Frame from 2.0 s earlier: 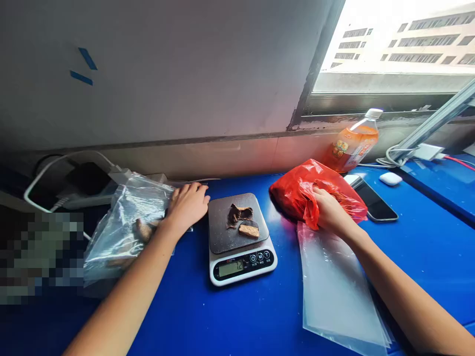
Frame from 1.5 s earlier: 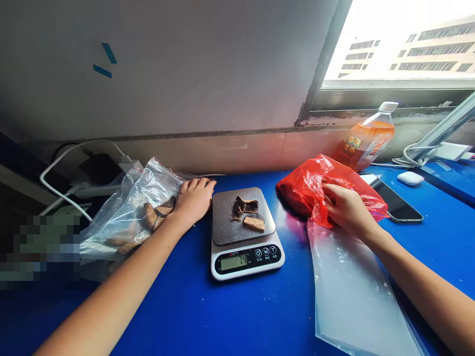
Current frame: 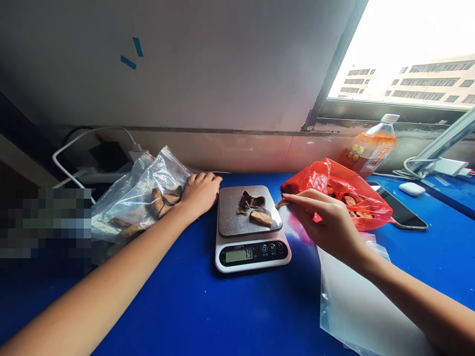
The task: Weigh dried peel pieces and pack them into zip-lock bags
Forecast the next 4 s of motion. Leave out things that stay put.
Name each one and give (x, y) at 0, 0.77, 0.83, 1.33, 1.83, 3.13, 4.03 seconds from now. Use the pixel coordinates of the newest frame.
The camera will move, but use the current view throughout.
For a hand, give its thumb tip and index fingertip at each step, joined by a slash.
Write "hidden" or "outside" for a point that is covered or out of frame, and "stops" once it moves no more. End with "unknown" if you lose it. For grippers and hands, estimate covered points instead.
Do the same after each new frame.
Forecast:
clear zip-lock bag: (360, 302) (360, 302) (360, 302) (360, 302) (360, 302) (367, 301) outside
thin dried peel strip: (281, 204) (245, 212) stops
left hand: (217, 187)/(219, 182) (216, 185)/(220, 181) (216, 185)/(220, 181) (217, 185)/(220, 180) (217, 185)/(220, 180) (247, 266)/(265, 268) (287, 302)/(284, 321)
right hand: (290, 206)/(276, 202) (332, 204)/(329, 207) (331, 207)/(328, 208) (326, 209)/(325, 209) (330, 201)/(332, 207) (316, 228)/(319, 235) (300, 292)/(282, 288)

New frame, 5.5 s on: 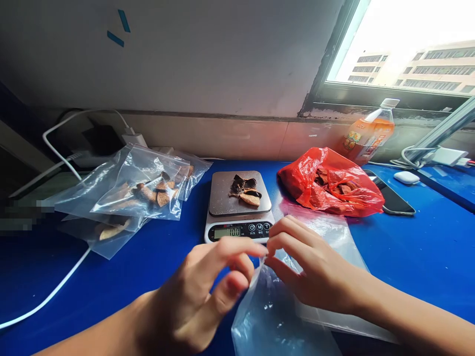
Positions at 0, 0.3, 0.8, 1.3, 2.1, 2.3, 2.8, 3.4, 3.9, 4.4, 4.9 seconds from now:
clear zip-lock bag: (276, 316) (290, 329) (285, 332) (279, 324) (274, 318) (278, 320) (275, 323) (269, 313) (256, 300) (245, 322) (259, 316)
bunch of dark and tan dried peel pieces: (246, 191) (246, 191) (246, 191) (246, 191) (246, 191) (246, 191) (244, 189) (247, 181) (248, 204) (232, 259) (249, 273)
left hand: (243, 271)/(266, 254) (258, 292)/(274, 303) (257, 290)/(253, 309) (243, 288)/(254, 297) (223, 304)/(219, 312) (223, 318)/(224, 322) (215, 328)/(215, 338) (210, 285)/(212, 293) (205, 247)/(214, 259) (213, 247)/(222, 258) (208, 258)/(221, 273)
right hand: (271, 256)/(270, 263) (272, 278)/(272, 288) (278, 289)/(271, 303) (286, 282)/(281, 291) (271, 206)/(270, 182) (249, 213)/(239, 169) (247, 196)/(239, 188) (246, 177)/(248, 179) (257, 208)/(248, 204) (251, 259)/(228, 250) (278, 205)/(272, 201)

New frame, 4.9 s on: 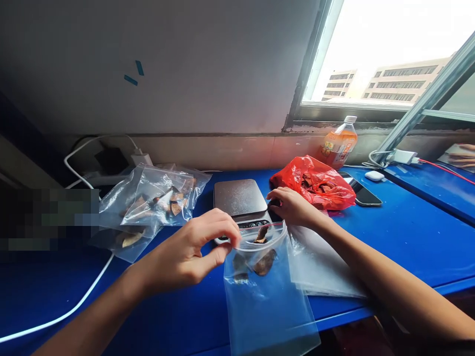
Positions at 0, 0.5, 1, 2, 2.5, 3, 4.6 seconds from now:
clear zip-lock bag: (266, 292) (264, 294) (254, 281) (259, 295) (202, 235) (164, 195) (164, 195)
bunch of dark and tan dried peel pieces: (255, 257) (257, 270) (254, 308) (270, 316) (208, 246) (170, 204) hidden
left hand: (223, 245)/(234, 254) (229, 236)/(236, 244) (228, 219)/(231, 219) (227, 241)/(230, 251) unknown
right hand: (273, 206)/(268, 203) (267, 226)/(262, 230) (275, 222)/(275, 219) (264, 233)/(264, 230) (293, 188)/(299, 184) (306, 182)/(301, 182) (296, 180)/(297, 177)

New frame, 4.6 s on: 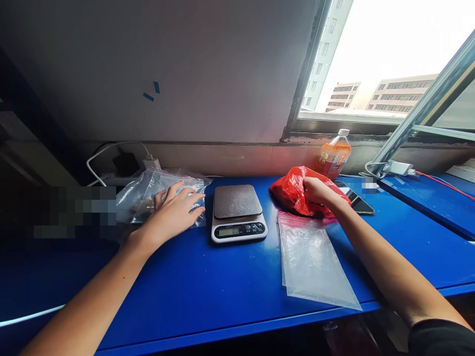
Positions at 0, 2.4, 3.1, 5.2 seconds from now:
left hand: (200, 206)/(203, 197) (205, 217)/(205, 207) (205, 217)/(206, 206) (322, 285)/(319, 276)
right hand: (292, 188)/(293, 185) (289, 196)/(284, 195) (291, 202)/(285, 198) (300, 185)/(295, 185)

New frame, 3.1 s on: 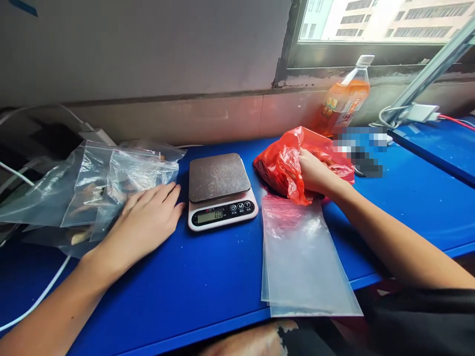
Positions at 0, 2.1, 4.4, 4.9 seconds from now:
left hand: (177, 203)/(179, 188) (318, 273)/(314, 260) (223, 270)/(235, 272) (220, 268)/(236, 271)
right hand: (283, 172)/(276, 167) (295, 150)/(288, 151) unknown

